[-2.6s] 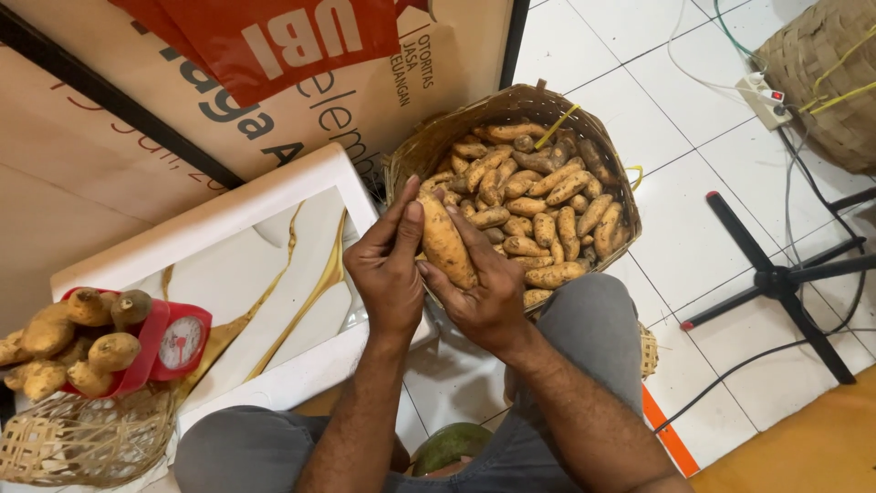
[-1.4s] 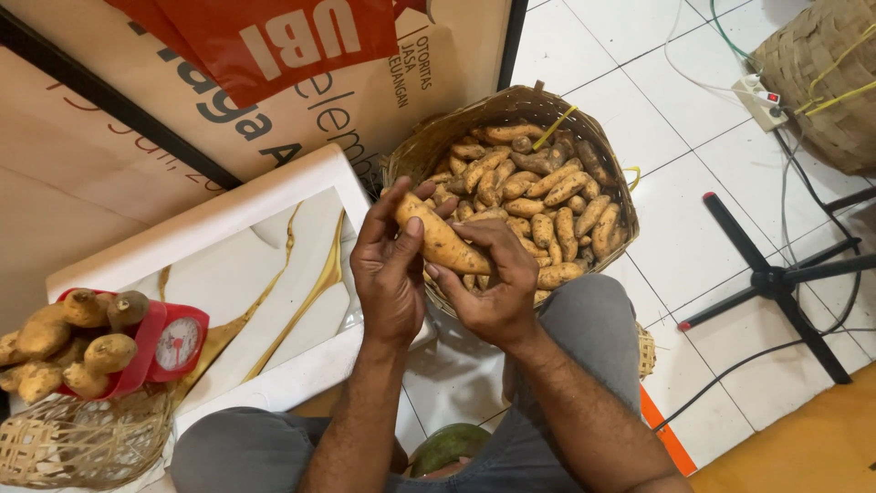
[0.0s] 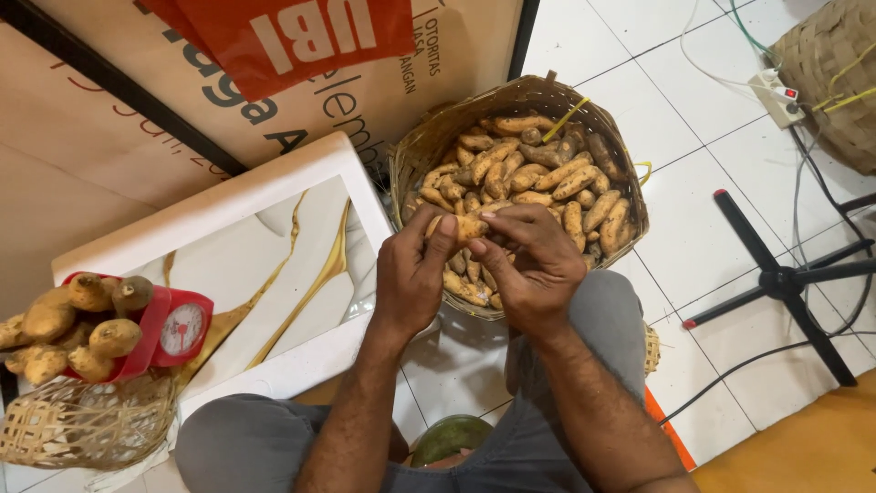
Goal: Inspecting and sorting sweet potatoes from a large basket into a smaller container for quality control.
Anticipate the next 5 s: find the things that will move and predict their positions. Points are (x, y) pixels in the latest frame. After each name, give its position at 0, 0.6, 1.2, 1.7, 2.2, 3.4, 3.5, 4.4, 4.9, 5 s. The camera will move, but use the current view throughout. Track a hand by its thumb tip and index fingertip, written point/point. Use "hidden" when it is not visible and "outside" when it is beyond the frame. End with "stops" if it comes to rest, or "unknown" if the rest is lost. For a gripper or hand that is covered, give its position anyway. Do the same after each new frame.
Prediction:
tapered orange sweet potato: (456, 227) (441, 230) (431, 249) (432, 248) (432, 235) (429, 232) (432, 235) stops
left hand: (448, 218)/(463, 239) (447, 215)/(431, 235) (435, 223)/(411, 250) (437, 225)/(413, 249) (440, 217)/(412, 235) (468, 245)/(418, 212) (469, 247)/(420, 215) (471, 248)/(458, 214) (461, 234)/(452, 218) (460, 233)/(454, 218)
right hand: (476, 234)/(490, 212) (476, 240)/(487, 233) (460, 259)/(469, 265) (466, 258)/(471, 265) (464, 251)/(470, 248) (474, 240)/(485, 235) (473, 240)/(485, 237) (480, 233)/(481, 230) stops

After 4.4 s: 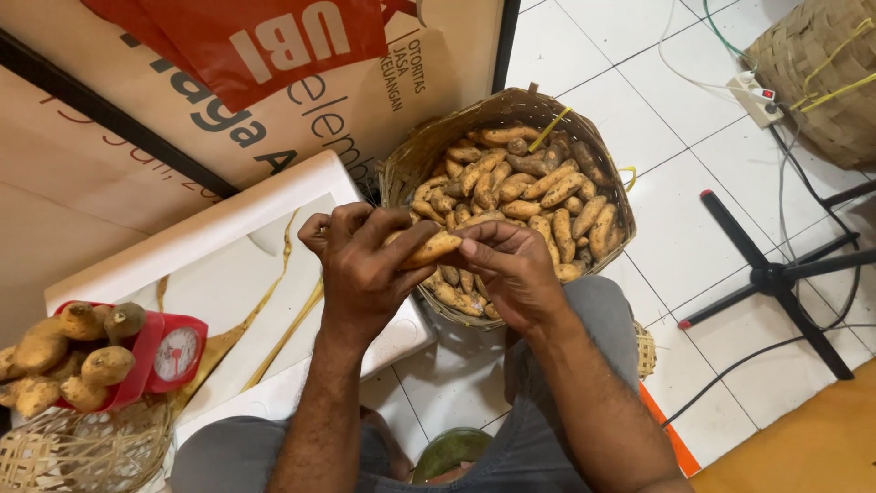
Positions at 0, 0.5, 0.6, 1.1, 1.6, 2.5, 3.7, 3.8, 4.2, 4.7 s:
tapered orange sweet potato: (419, 248) (423, 247) (422, 247) (423, 246) (425, 247) (426, 247) (425, 245) (425, 246) (445, 265) (426, 246)
left hand: (453, 260)/(439, 227) (444, 247)/(434, 231) (443, 245)/(436, 231) (438, 241)/(431, 233) (440, 240)/(434, 234) (443, 244)/(437, 234) (451, 248)/(437, 228) (455, 252)/(438, 225) (472, 273)/(457, 242) (403, 211)/(441, 223)
right hand: (464, 244)/(465, 241) (462, 238)/(466, 242) (464, 241)/(467, 242) (463, 240)/(465, 243) (466, 240)/(469, 242) (467, 241)/(470, 243) (468, 239)/(474, 241) (464, 237)/(464, 237) (490, 226)/(475, 246) (434, 259)/(446, 206)

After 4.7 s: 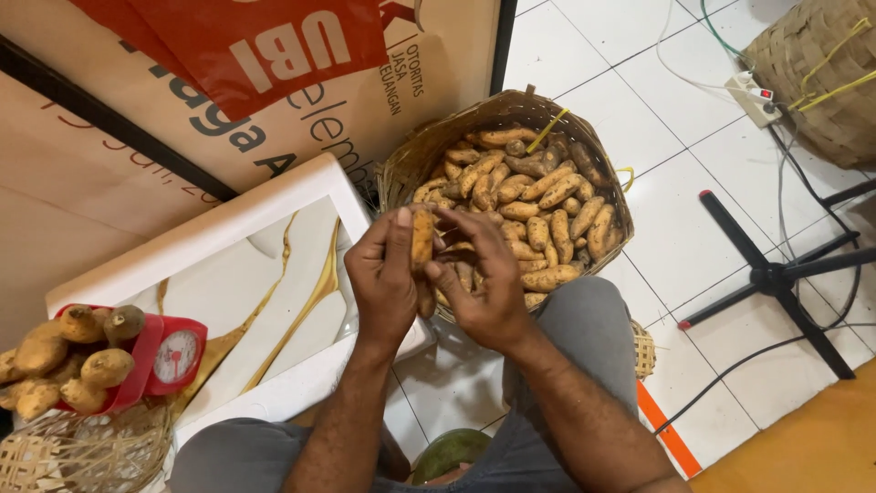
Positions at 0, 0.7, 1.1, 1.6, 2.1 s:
tapered orange sweet potato: (422, 246) (444, 239) (442, 239) (446, 239) (457, 231)
left hand: (398, 212)/(436, 224) (444, 233)/(450, 203) (423, 222)/(445, 198) (451, 255)/(445, 196) (459, 259)/(448, 191)
right hand: (430, 259)/(441, 206) (443, 271)/(433, 240) (444, 272)/(435, 244) (449, 271)/(435, 247) (457, 262)/(440, 248)

